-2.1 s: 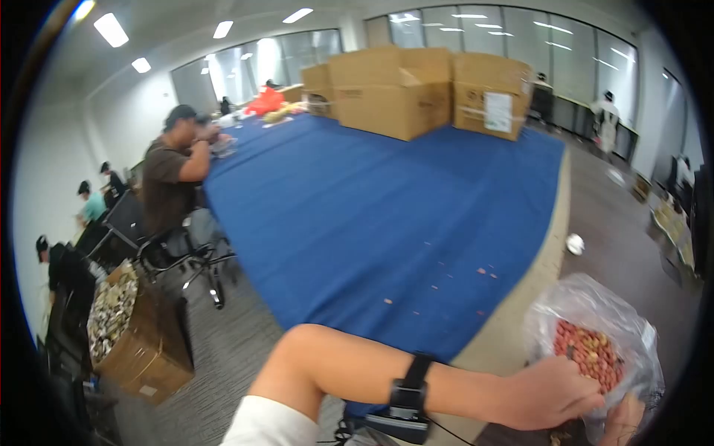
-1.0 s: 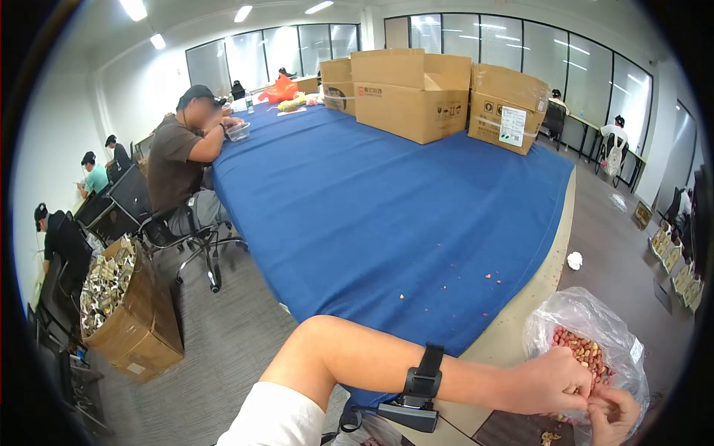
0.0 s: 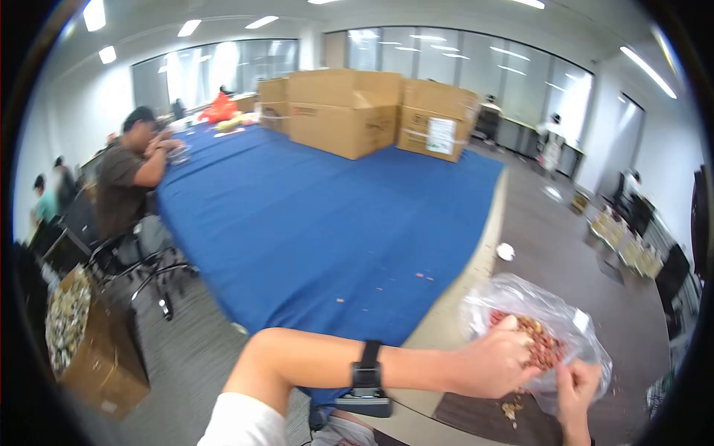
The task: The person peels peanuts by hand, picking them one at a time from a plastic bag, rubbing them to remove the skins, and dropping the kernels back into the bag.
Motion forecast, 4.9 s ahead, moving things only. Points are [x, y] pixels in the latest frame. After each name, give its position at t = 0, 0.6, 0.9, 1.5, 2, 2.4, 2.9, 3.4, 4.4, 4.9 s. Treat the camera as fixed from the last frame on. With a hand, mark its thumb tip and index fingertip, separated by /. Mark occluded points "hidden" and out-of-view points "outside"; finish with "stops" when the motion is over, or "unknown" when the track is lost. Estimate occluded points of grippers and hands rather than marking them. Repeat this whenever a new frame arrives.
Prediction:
left hand: [538, 375]/[517, 370] [526, 385]/[523, 374] [527, 375]/[511, 368] [522, 396]/[490, 374] [522, 386]/[503, 370] [517, 398]/[499, 385] [515, 383]/[514, 380] [504, 382]/[504, 381] [510, 405]/[484, 389] [502, 407]/[485, 391]
right hand: [561, 366]/[565, 384] [547, 371]/[551, 385] [554, 365]/[555, 370] [556, 368]/[550, 377] [555, 364]/[555, 371] [552, 363]/[547, 368] [540, 372]/[542, 367] [557, 372]/[557, 376] [549, 372]/[547, 383] [591, 353]/[564, 373]

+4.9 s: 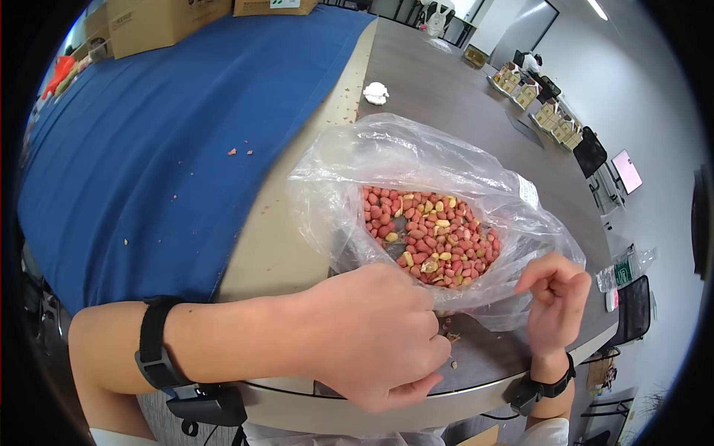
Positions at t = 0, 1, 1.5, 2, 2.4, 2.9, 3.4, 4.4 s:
peanut: hidden hidden hidden hidden hidden hidden [378, 231] [485, 296]
left hand: [427, 367]/[388, 353] [427, 346]/[399, 335] [412, 342]/[397, 336] [427, 347]/[389, 337] [422, 345]/[388, 334] [421, 340]/[388, 330] [419, 338]/[391, 329] [455, 310]/[446, 286]
right hand: [576, 271]/[520, 288] [563, 268]/[506, 299] [528, 274]/[496, 299] [518, 281]/[492, 304] [513, 288]/[489, 310] [480, 283]/[483, 270] [396, 221]/[385, 216] [484, 297]/[485, 282]

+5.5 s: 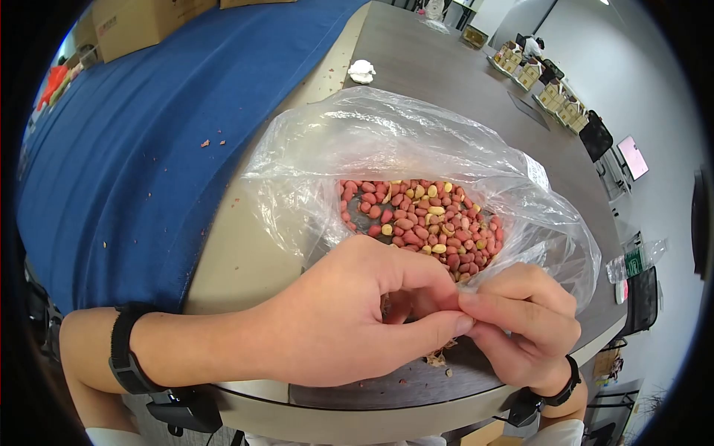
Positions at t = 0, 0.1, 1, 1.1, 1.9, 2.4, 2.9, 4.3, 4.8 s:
peanut: [466, 312] [466, 313] [464, 326] [464, 325] [460, 326] [465, 321] [461, 324] [467, 326] [470, 325]
left hand: [452, 330]/[456, 315] [451, 330]/[458, 314] [442, 335]/[448, 325] [443, 334]/[448, 325] [441, 335]/[445, 326] [439, 331]/[447, 317] [435, 328]/[445, 318] [448, 340]/[454, 327] [447, 339]/[454, 328]
right hand: [460, 320]/[460, 295] [460, 322]/[463, 295] [458, 325]/[466, 309] [458, 327]/[467, 309] [454, 325]/[462, 311] [461, 322]/[464, 306] [460, 323]/[463, 307] [461, 327]/[469, 307] [459, 328]/[470, 309]

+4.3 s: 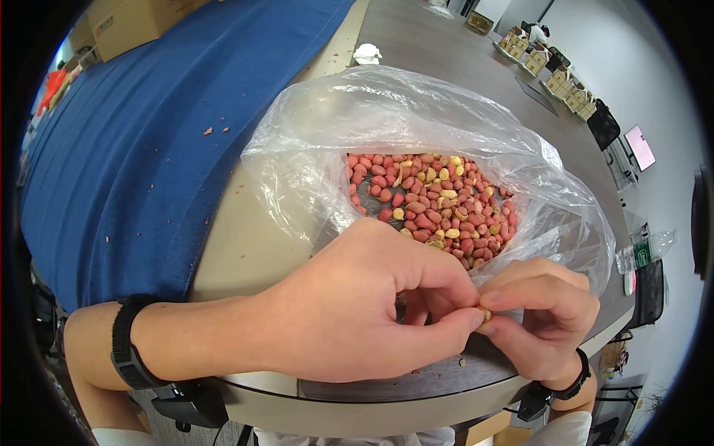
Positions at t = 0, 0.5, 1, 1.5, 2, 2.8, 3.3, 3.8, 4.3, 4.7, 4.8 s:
peanut: [483, 314] [485, 314] [480, 322] [476, 318] [474, 324] [470, 328] [468, 328] [469, 329] [475, 327] [481, 330] [482, 329]
left hand: [464, 330]/[469, 316] [462, 329]/[470, 317] [464, 330]/[467, 318] [462, 327]/[459, 315] [455, 331]/[452, 323] [445, 331]/[447, 324] [444, 328]/[448, 325] [444, 332]/[445, 328] [446, 331]/[448, 325] [454, 329]/[457, 325] [454, 328]/[457, 324]
right hand: [476, 316]/[485, 295] [474, 317]/[486, 297] [472, 319]/[484, 304] [468, 316]/[477, 303] [467, 320]/[477, 308] [465, 326]/[474, 316] [464, 325]/[472, 316] [463, 326]/[472, 317] [468, 325]/[477, 313] [469, 331]/[481, 314] [470, 331]/[482, 313]

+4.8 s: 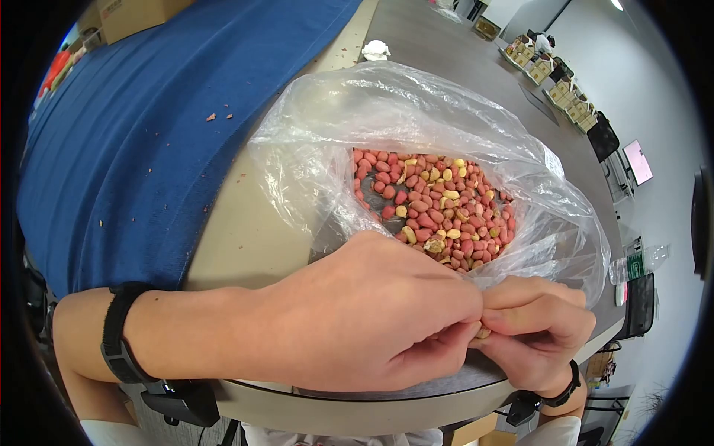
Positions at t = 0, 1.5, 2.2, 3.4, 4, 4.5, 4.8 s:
peanut: [482, 331] [488, 329] [493, 334] [496, 326] [485, 317] [482, 320] [479, 325]
left hand: [454, 329]/[458, 325] [466, 338]/[470, 329] [468, 340]/[476, 331] [468, 334]/[474, 325] [466, 327]/[472, 313] [465, 335]/[476, 317] [458, 341]/[474, 321]
right hand: [468, 332]/[482, 314] [468, 332]/[487, 315] [471, 338]/[491, 322] [483, 322]/[492, 309] [483, 314]/[487, 299] [479, 316]/[486, 308] [475, 321]/[483, 315]

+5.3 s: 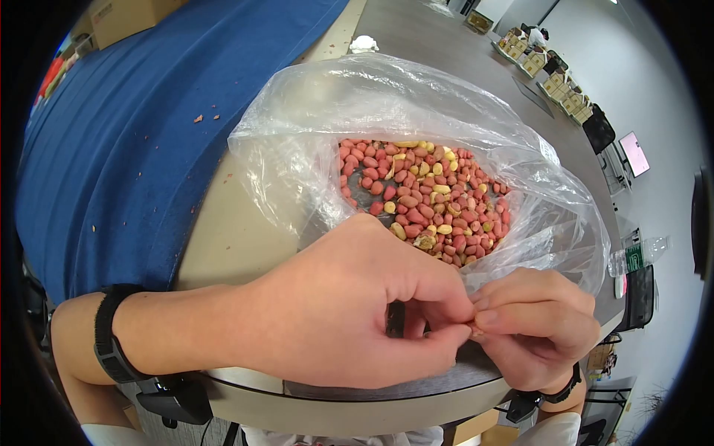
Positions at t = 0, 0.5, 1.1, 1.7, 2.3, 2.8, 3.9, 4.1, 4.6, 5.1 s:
left hand: [446, 345]/[466, 326] [447, 344]/[468, 327] [449, 347]/[463, 333] [454, 347]/[470, 333] [453, 350]/[460, 335] [448, 352]/[460, 337] [445, 335]/[450, 322] [446, 335]/[453, 322] [455, 340]/[463, 328] [456, 340]/[470, 328]

